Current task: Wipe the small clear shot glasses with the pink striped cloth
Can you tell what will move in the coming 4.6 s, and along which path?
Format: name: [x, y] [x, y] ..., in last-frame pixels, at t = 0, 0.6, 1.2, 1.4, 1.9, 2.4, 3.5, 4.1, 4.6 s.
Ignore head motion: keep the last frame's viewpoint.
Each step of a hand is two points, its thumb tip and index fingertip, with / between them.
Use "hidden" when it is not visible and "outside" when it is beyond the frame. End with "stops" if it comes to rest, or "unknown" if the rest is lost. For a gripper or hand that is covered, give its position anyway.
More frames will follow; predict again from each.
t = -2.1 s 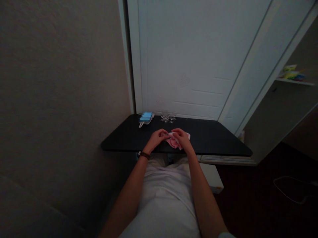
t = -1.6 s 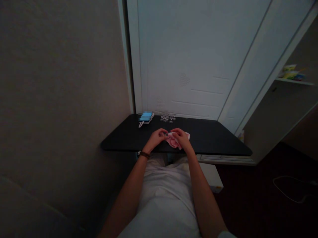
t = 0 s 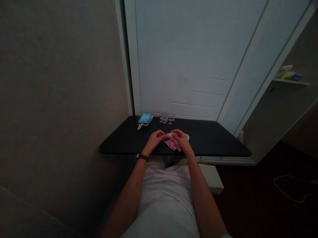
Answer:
pink and white striped cloth: [175, 143] [180, 131] [177, 130] [177, 130] [177, 131] [177, 131] [178, 130] stops
small clear shot glass: [165, 136] [174, 120] [168, 123] stops
left hand: [168, 136]/[166, 136] [177, 121]/[177, 121] [169, 122]/[170, 123] [169, 124]/[170, 125] [170, 126]/[170, 124] [170, 124]/[170, 124] [170, 125]/[170, 124] [171, 125]/[171, 124] [171, 124]/[173, 120]
right hand: [173, 135]/[171, 133] [180, 119]/[178, 119] [175, 119]/[173, 119] [174, 120]/[174, 119] [175, 122]/[175, 121] [178, 120]/[178, 119] [175, 122]/[172, 121] [177, 120]/[178, 119] [175, 120]/[174, 120]

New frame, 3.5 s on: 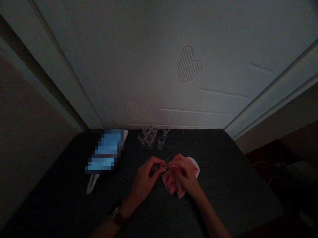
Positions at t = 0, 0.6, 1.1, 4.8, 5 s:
pink and white striped cloth: [177, 178] [176, 174] [177, 176] [184, 172] [184, 172]
small clear shot glass: [161, 166] [161, 168] [161, 168] [167, 169] [167, 169]
left hand: [163, 169]/[163, 165] [164, 170]/[165, 166] [166, 170]/[168, 157] [170, 174]/[169, 162] [170, 174]/[169, 163]
right hand: [173, 168]/[166, 167] [177, 161]/[179, 156] [175, 166]/[171, 166] unknown

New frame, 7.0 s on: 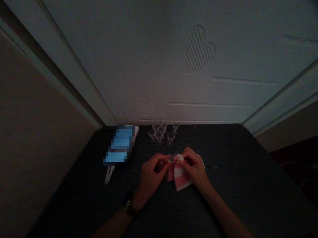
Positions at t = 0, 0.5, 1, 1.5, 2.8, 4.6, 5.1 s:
right hand: [177, 161]/[180, 164] [179, 157]/[182, 161] [184, 154]/[186, 159] stops

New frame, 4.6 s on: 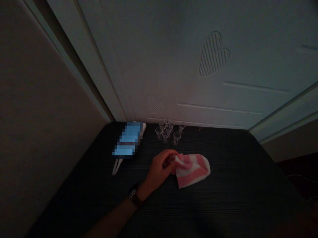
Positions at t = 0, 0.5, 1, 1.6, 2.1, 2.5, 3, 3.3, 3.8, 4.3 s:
pink and white striped cloth: [191, 170] [189, 169] [189, 169] [183, 163] [183, 162] stops
small clear shot glass: [172, 160] [173, 157] [173, 160] [170, 156] [172, 154] [172, 152] stops
left hand: [179, 163]/[178, 156] [175, 163]/[175, 151] [177, 162]/[179, 157] [172, 158]/[171, 152] [171, 155]/[172, 155] [173, 157]/[169, 146] [170, 155]/[171, 150] [167, 151]/[165, 162] [173, 156]/[170, 153] [168, 151]/[170, 150]

